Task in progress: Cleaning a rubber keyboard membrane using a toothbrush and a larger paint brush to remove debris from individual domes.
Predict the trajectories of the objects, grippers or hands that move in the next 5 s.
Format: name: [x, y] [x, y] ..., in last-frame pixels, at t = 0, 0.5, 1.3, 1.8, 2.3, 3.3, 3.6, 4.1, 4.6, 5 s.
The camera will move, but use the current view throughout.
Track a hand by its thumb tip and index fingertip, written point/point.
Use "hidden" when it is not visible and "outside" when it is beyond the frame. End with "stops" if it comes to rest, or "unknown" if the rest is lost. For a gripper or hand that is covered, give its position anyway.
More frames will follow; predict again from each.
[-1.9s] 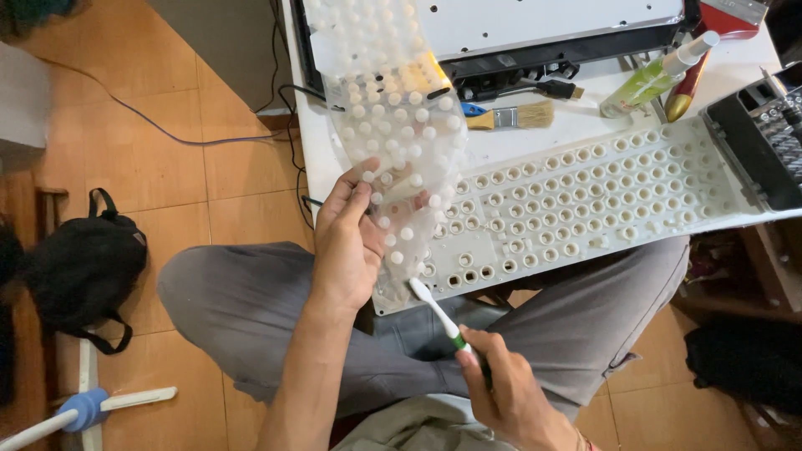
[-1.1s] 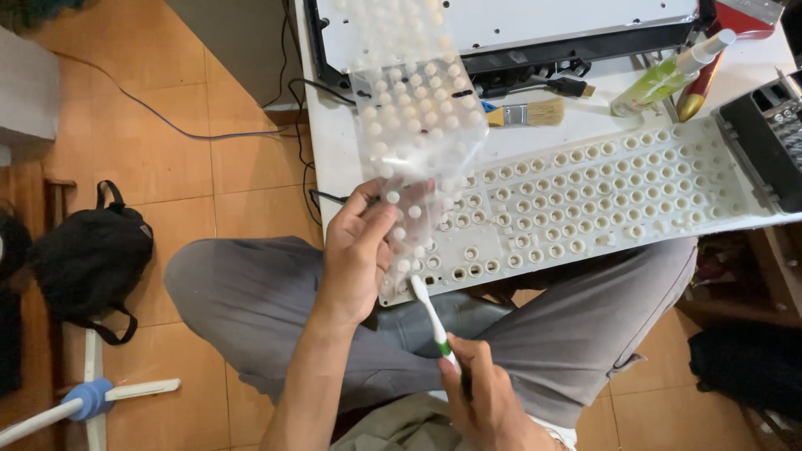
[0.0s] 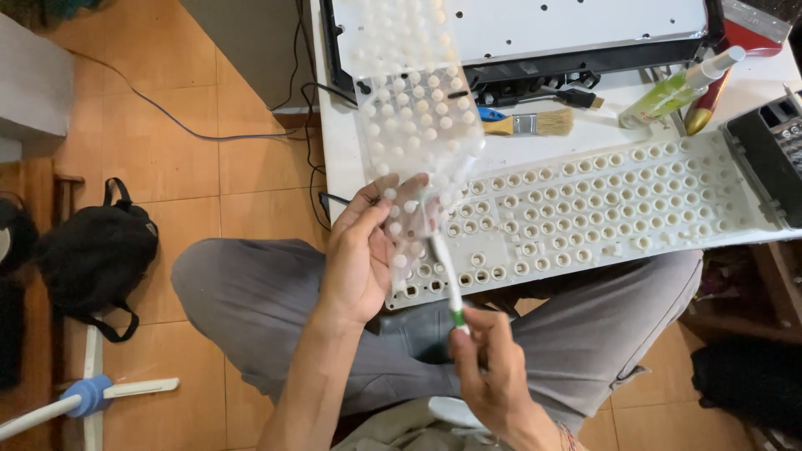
translucent rubber keyboard membrane: [414, 115] [410, 114] [417, 114] [416, 118] [422, 131] [424, 132] [430, 139] [410, 151] [418, 164] [417, 169]
green and white toothbrush: [455, 302] [492, 259] [510, 245] [496, 262] [486, 272] [522, 241] [498, 262] [511, 276] [534, 234] [536, 227]
left hand: [387, 202]/[398, 182] [401, 225]/[398, 211] [430, 226]/[435, 202] [416, 233]/[433, 168] [421, 179]/[442, 174] [414, 192]/[447, 171] [412, 181]/[442, 169] [408, 203]/[449, 161] [418, 230]/[446, 175] [431, 233]/[459, 182]
right hand: [457, 336]/[459, 324] [497, 294]/[498, 282] [511, 278]/[512, 265] [500, 293]/[502, 276] [493, 300]/[492, 284] [521, 270]/[529, 255] [504, 288]/[508, 273] [515, 302]/[520, 285] [532, 270]/[540, 253] [531, 259]/[541, 245]

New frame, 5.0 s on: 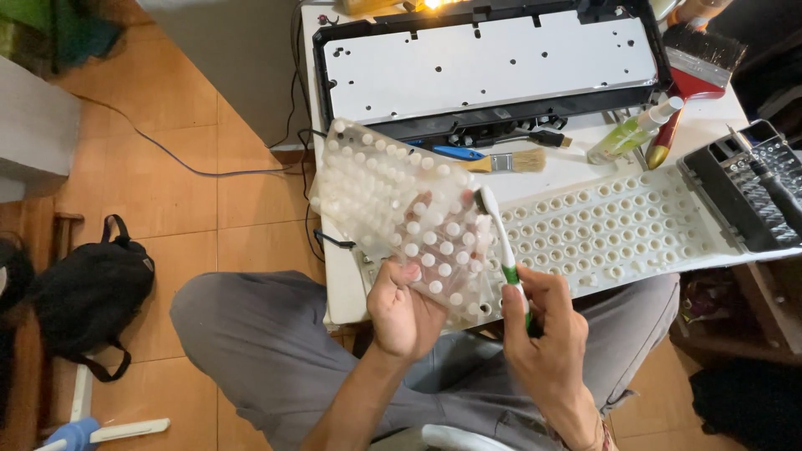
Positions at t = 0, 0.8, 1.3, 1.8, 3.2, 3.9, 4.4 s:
translucent rubber keyboard membrane: [401, 210] [404, 206] [413, 217] [408, 218] [390, 221] [378, 213] [375, 203]
green and white toothbrush: [509, 263] [480, 320] [480, 329] [482, 356] [505, 178] stops
yellow paint brush with red tip: [494, 163] [494, 163] [494, 163] [494, 163] [495, 133] [538, 266] [567, 279]
left hand: [415, 269]/[441, 221] [413, 256]/[442, 227] [385, 243]/[441, 210] [398, 241]/[441, 211] [435, 262]/[430, 229] [413, 242]/[416, 250] [413, 238]/[408, 204]
right hand: [510, 291]/[518, 278] [480, 351]/[487, 329] [483, 362]/[489, 343] [487, 383]/[489, 371] [509, 150]/[504, 143] [529, 272]/[522, 270] [549, 275]/[550, 277]

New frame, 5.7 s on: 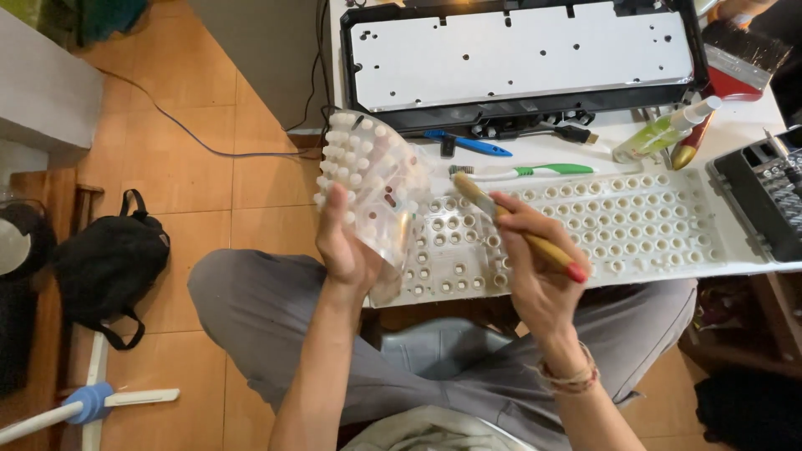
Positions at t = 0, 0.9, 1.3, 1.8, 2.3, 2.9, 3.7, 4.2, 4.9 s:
translucent rubber keyboard membrane: [376, 188] [364, 186] [361, 200] [360, 200] [369, 209] [373, 211] [373, 220] [382, 229] [377, 229]
yellow paint brush with red tip: [516, 225] [465, 309] [458, 306] [487, 326] [517, 296] [536, 291] [487, 300] [480, 320] [503, 246]
left hand: [331, 180]/[359, 147] [309, 178]/[324, 171] [353, 201]/[351, 195] [378, 218]/[375, 196] [384, 234]/[388, 221] [401, 235]/[399, 220] [398, 243]/[398, 225] [377, 237]/[396, 207] [385, 246]/[399, 240]
right hand: [505, 226]/[498, 219] [460, 307]/[445, 303] [446, 305]/[430, 300] [475, 326]/[475, 314] [517, 291]/[515, 281] [538, 285]/[523, 281] [487, 292]/[467, 291] [467, 306]/[452, 315] [502, 243]/[485, 239]

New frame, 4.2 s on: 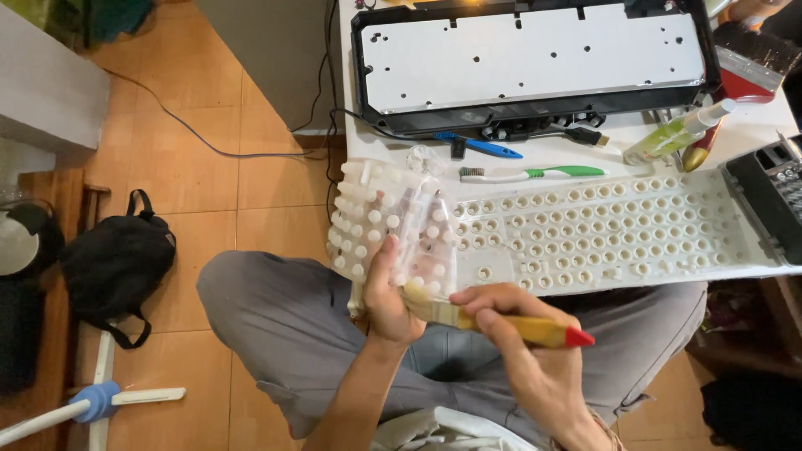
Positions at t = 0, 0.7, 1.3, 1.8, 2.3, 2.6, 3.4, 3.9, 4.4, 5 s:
translucent rubber keyboard membrane: [392, 231] [388, 231] [391, 232] [398, 235] [400, 238] [404, 239] [407, 242] [414, 246] stops
yellow paint brush with red tip: [496, 322] [520, 247] [515, 306] [553, 301] [547, 316] [536, 317] [534, 312] [549, 259] [561, 341] [550, 336]
left hand: [388, 239]/[406, 208] [396, 247]/[410, 241] [368, 263]/[403, 205] [405, 250]/[424, 222] [420, 258]/[426, 247] [414, 283]/[409, 225] [418, 279]/[410, 221] [410, 267]/[425, 233] [412, 263]/[426, 235] [376, 275]/[407, 218]
right hand: [481, 308]/[466, 317] [516, 245]/[499, 241] [509, 295]/[489, 300] [551, 296]/[534, 293] [532, 306]/[515, 311] [529, 305]/[510, 318] [518, 301]/[496, 311] [550, 253]/[525, 248] [530, 332]/[510, 338] [529, 326]/[508, 340]

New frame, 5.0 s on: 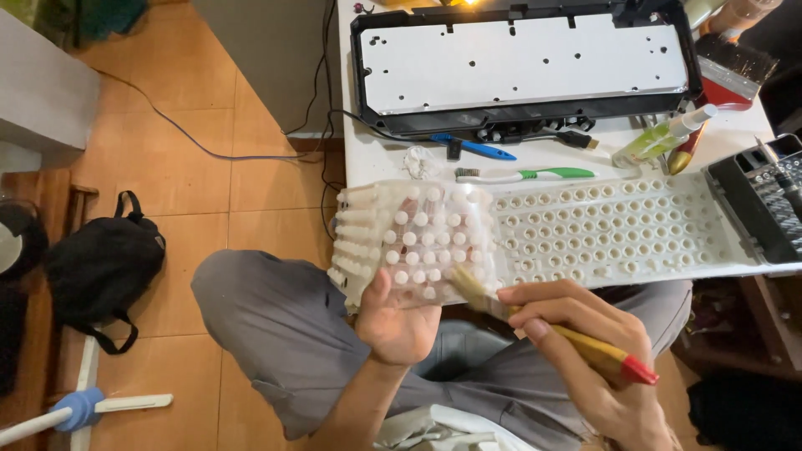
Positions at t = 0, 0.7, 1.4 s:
translucent rubber keyboard membrane: [416, 243] [423, 241] [443, 237]
yellow paint brush with red tip: [551, 327] [557, 334] [628, 332]
left hand: [380, 270]/[410, 215] [426, 252]/[445, 225] [441, 251]/[472, 207]
right hand: [531, 318]/[510, 332] [539, 323]/[513, 333] [607, 319]/[580, 325]

